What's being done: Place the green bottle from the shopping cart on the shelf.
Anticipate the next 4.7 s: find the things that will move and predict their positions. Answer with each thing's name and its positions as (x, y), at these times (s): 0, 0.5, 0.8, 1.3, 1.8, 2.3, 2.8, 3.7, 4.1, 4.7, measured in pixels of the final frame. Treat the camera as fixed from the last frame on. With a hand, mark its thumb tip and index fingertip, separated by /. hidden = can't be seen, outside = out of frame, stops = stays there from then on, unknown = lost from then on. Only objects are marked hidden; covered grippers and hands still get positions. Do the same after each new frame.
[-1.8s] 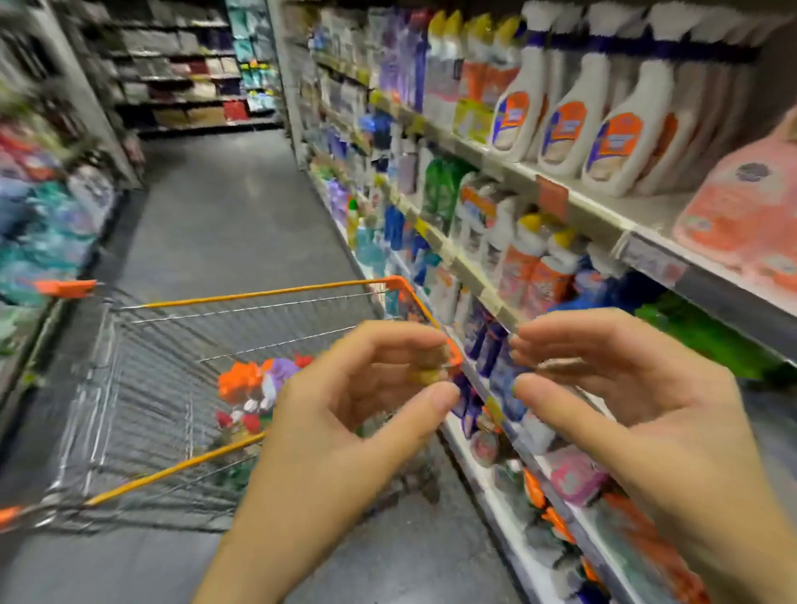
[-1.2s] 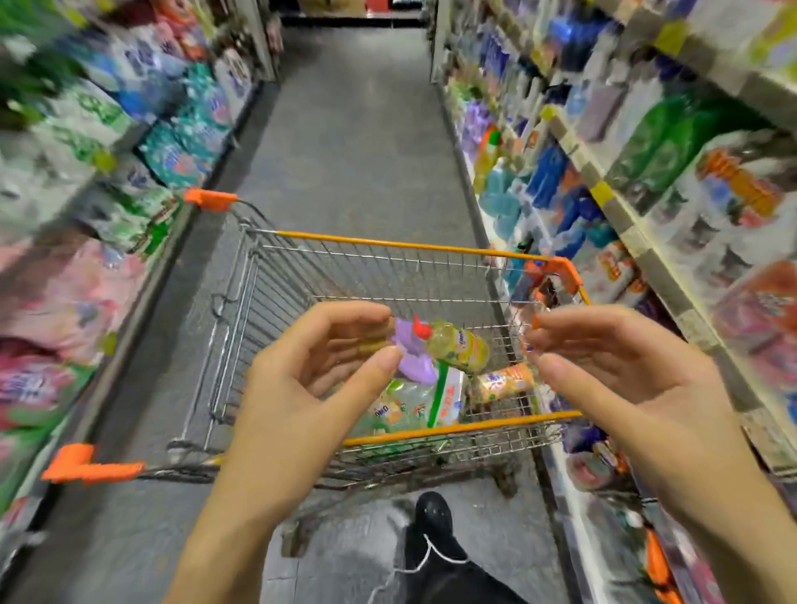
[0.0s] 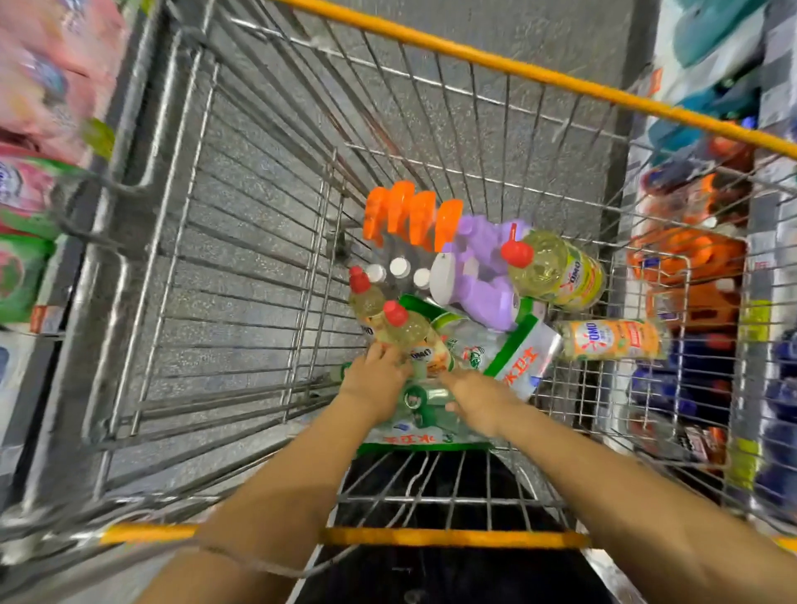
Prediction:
flat green cleaner bottle: (426, 406) (449, 364) (602, 334) hidden hidden hidden hidden hidden hidden hidden
left hand: (388, 393)/(407, 361) (436, 366)/(434, 333) (481, 234)/(511, 244) unknown
right hand: (453, 403)/(441, 380) (492, 353)/(469, 334) outside/(667, 187) unknown

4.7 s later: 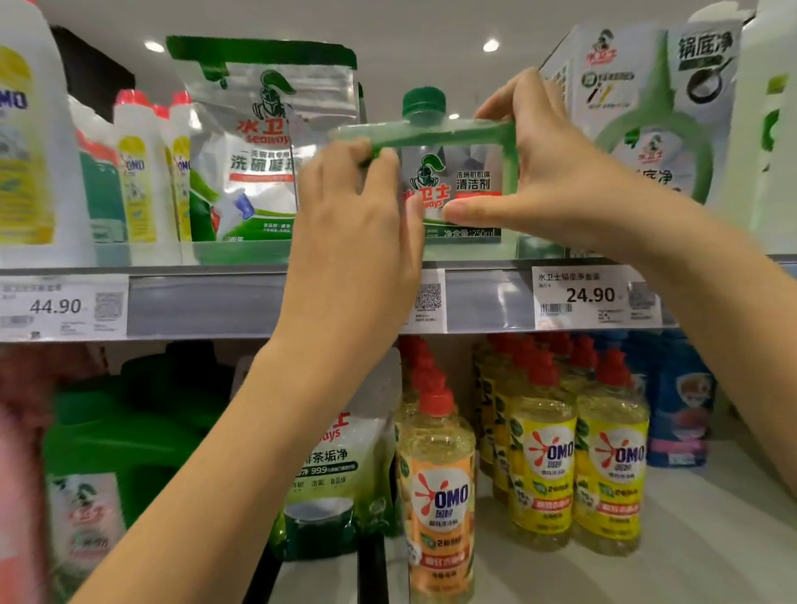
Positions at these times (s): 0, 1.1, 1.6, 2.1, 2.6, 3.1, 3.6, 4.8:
left hand: (413, 191)/(393, 167) (401, 356)/(392, 304) unknown
right hand: (436, 209)/(476, 129) (478, 384)/(480, 321) unknown

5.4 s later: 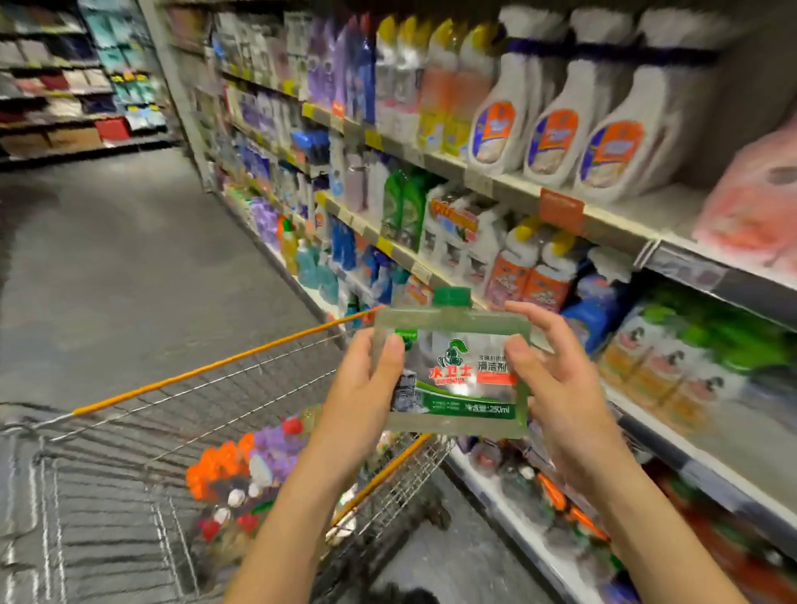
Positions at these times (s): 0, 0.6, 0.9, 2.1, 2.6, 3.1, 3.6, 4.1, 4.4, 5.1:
flat green cleaner bottle: (451, 370) outside hidden hidden hidden hidden hidden hidden hidden hidden
left hand: (399, 335)/(414, 329) outside unknown

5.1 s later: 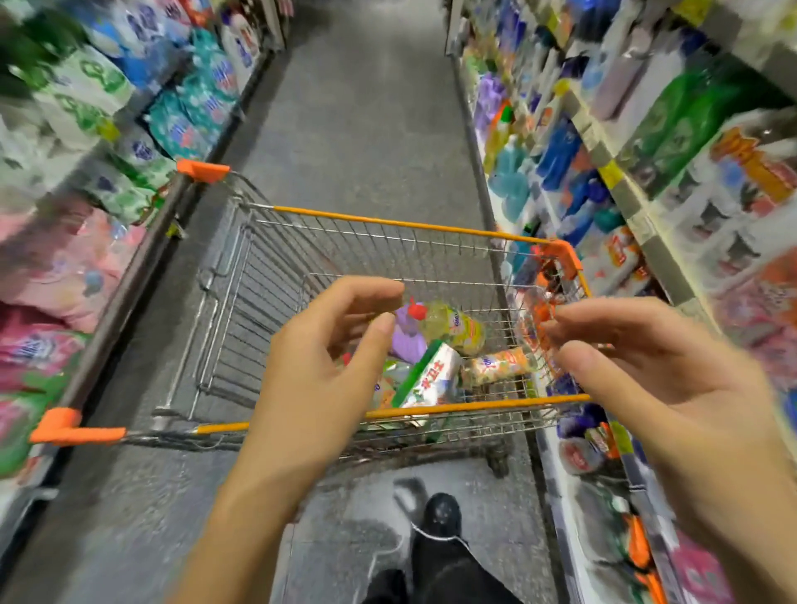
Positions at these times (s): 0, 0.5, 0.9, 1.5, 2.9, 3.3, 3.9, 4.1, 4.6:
flat green cleaner bottle: hidden hidden hidden (336, 395) (384, 237) (430, 210) (623, 310) outside hidden
left hand: (396, 320)/(414, 296) (350, 262)/(358, 249) (340, 327)/(339, 310) (314, 384)/(321, 363) (346, 200)/(363, 214) (379, 165)/(406, 176) (553, 187)/(608, 180) outside unknown
right hand: (560, 355)/(554, 316) (410, 260)/(404, 245) (346, 359)/(342, 347) (360, 401)/(344, 390) (421, 208)/(405, 212) (479, 185)/(461, 171) outside unknown

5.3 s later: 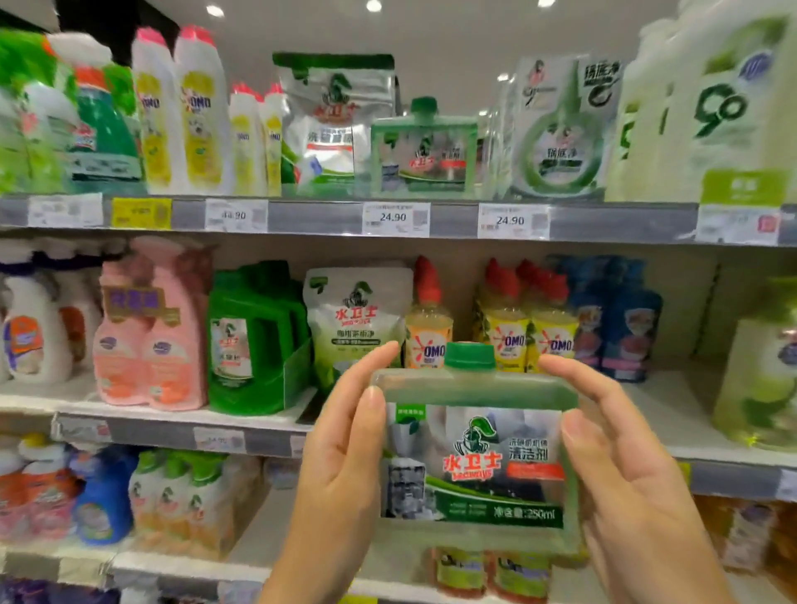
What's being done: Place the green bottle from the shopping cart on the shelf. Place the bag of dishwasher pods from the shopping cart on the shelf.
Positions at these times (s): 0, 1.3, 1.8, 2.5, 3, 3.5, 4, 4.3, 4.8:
flat green cleaner bottle: (473, 458) (427, 145) (416, 149) (413, 149) hidden hidden hidden hidden hidden
left hand: (384, 383)/(414, 343) (386, 136)/(363, 97) (396, 144)/(382, 102) (391, 184)/(382, 146) (282, 361)/(279, 329) outside unknown
right hand: (566, 421)/(533, 366) (478, 108)/(467, 96) (431, 134)/(441, 101) (456, 189)/(459, 157) (324, 357)/(322, 333) outside unknown

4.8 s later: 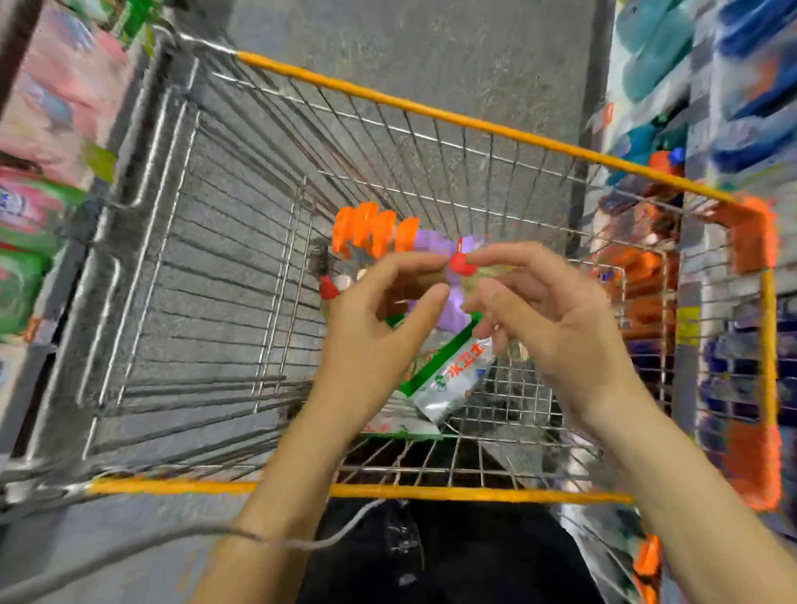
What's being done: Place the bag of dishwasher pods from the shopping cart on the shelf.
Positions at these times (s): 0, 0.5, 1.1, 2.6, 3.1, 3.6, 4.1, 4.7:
silver and green dishwasher pod bag: (451, 375) (457, 363) (484, 380) (621, 340) hidden hidden hidden hidden
left hand: (441, 292)/(446, 267) (408, 336)/(415, 331) (425, 345)/(431, 326) (504, 202)/(504, 234) unknown
right hand: (478, 287)/(466, 263) (431, 352)/(437, 346) (504, 371)/(498, 359) outside/(688, 378) unknown

